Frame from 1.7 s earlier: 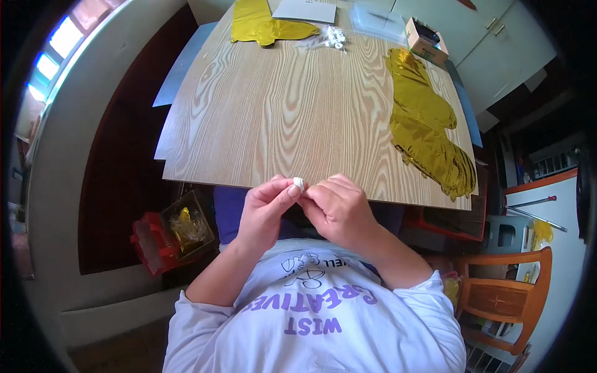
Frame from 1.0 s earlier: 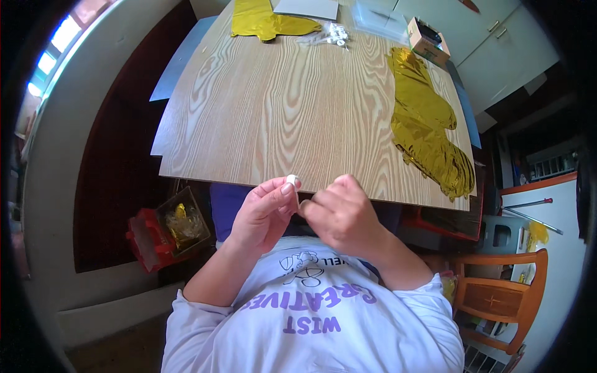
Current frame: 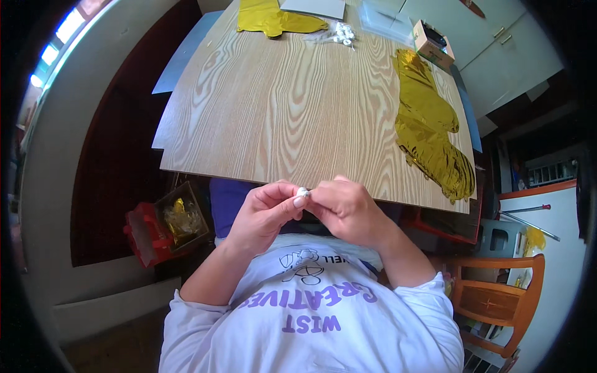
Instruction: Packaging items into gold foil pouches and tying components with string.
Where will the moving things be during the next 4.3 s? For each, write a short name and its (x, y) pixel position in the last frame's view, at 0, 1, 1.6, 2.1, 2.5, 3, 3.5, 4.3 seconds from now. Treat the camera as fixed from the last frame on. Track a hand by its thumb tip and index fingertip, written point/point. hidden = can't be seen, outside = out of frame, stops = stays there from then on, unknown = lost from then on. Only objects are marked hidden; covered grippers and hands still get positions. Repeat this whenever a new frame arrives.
white ribbon: (303, 193) (313, 193) (315, 206) (325, 185) (360, 68) (354, 44) hidden hidden
left hand: (299, 198)/(302, 194) (310, 190)/(315, 197) (307, 202)/(314, 202) (323, 187)/(322, 183) (318, 159)/(320, 146) (275, 228)/(280, 223) (251, 231)/(253, 224) (269, 229)/(270, 227)
right hand: (311, 207)/(314, 205) (317, 212)/(319, 205) (316, 210)/(324, 201) (336, 180)/(330, 181) (363, 74)/(363, 75) (361, 47)/(357, 43) (354, 216)/(354, 213) (284, 235)/(284, 231)

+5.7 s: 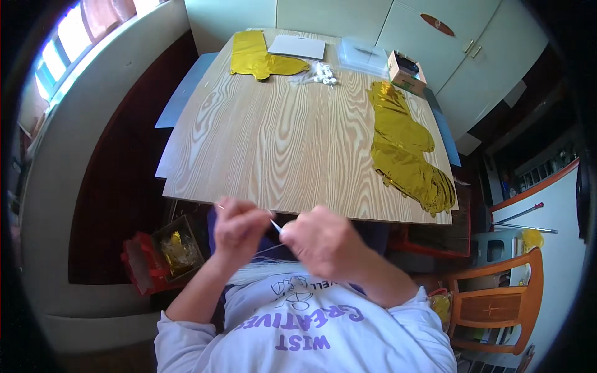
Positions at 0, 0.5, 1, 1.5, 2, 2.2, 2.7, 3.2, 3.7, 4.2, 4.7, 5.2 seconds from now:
white ribbon: (276, 227) (288, 248) (262, 204) (302, 240) (288, 215) (268, 190) (286, 220) (307, 229) (276, 197) (288, 211) (302, 222) (284, 194)
left hand: (269, 226)/(270, 221) (280, 260)/(285, 255) (272, 224)/(274, 216) (287, 237)/(292, 233) (283, 220)/(285, 214) (275, 210)/(278, 205) (285, 223)/(288, 218) (291, 228)/(295, 225) (278, 211)/(282, 205) (286, 216)/(290, 210) (289, 222)/(294, 217) (283, 205)/(289, 199)
right hand: (283, 242)/(285, 238) (293, 222)/(298, 224) (284, 244)/(289, 246) (292, 221)/(296, 224) (292, 241)/(297, 240) (292, 236)/(297, 237) (297, 217)/(305, 219) (299, 216)/(308, 215) (289, 241)/(298, 240) (294, 211)/(302, 213) (293, 216)/(302, 219) (287, 234)/(297, 230)

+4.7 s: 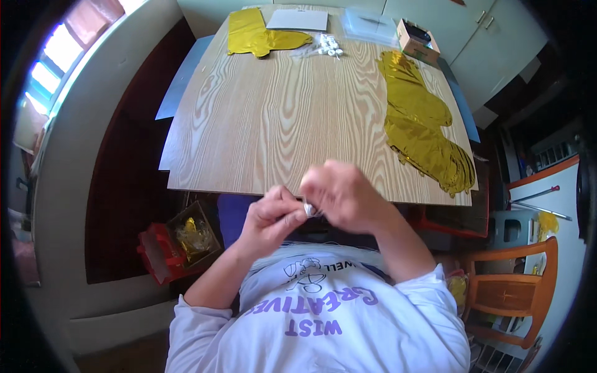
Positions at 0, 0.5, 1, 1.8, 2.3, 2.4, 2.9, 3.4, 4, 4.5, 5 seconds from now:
white ribbon: (309, 210) (288, 181) (270, 169) (296, 201) (285, 192) (278, 178) (303, 199) (296, 184) (295, 171) (305, 163) (315, 159)
left hand: (295, 210)/(300, 204) (287, 192)/(293, 185) (270, 177)/(280, 168) (294, 206)/(298, 200) (282, 197)/(294, 192) (276, 185)/(287, 179) (294, 199)/(306, 198) (286, 188)/(297, 183) (290, 176)/(301, 171) (303, 173)/(310, 168) (306, 160)/(318, 157)
right hand: (297, 205)/(308, 207) (292, 224)/(304, 219) (282, 232)/(297, 229) (293, 196)/(302, 195) (291, 192)/(302, 194) (285, 205)/(295, 204) (306, 187)/(306, 206) (319, 191)/(315, 178) (317, 182)/(320, 173) (310, 187)/(313, 182) (322, 160)/(316, 158)

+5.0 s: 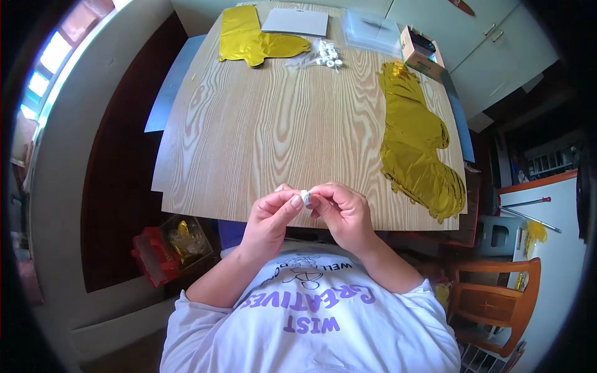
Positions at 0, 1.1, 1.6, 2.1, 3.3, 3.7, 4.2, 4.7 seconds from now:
white ribbon: (306, 198) (315, 200) (331, 78) hidden hidden hidden hidden hidden
white ribbon: hidden hidden hidden hidden (276, 245) (276, 243) (280, 241) (279, 263)
left hand: (297, 201)/(310, 197) (301, 203)/(317, 195) (278, 176)/(288, 164) (248, 219)/(257, 208) (265, 245)/(263, 244) (266, 245)/(263, 242) (273, 246)/(271, 239) (272, 249)/(274, 246)
right hand: (313, 198)/(307, 194) (323, 198)/(320, 193) (331, 76)/(336, 80) (345, 70)/(347, 72) (286, 248)/(287, 248) (286, 246)/(286, 245) (286, 241)/(286, 237) (287, 250)/(269, 254)

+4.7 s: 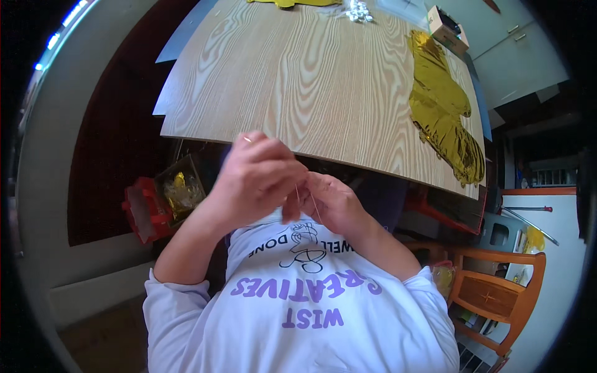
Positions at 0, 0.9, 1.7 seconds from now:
white ribbon: (298, 194) (291, 173) (308, 174)
left hand: (292, 176)/(294, 171) (287, 170)/(288, 161) (305, 182)/(315, 178)
right hand: (310, 177)/(286, 185) (299, 234)/(302, 229) (319, 171)/(325, 172)

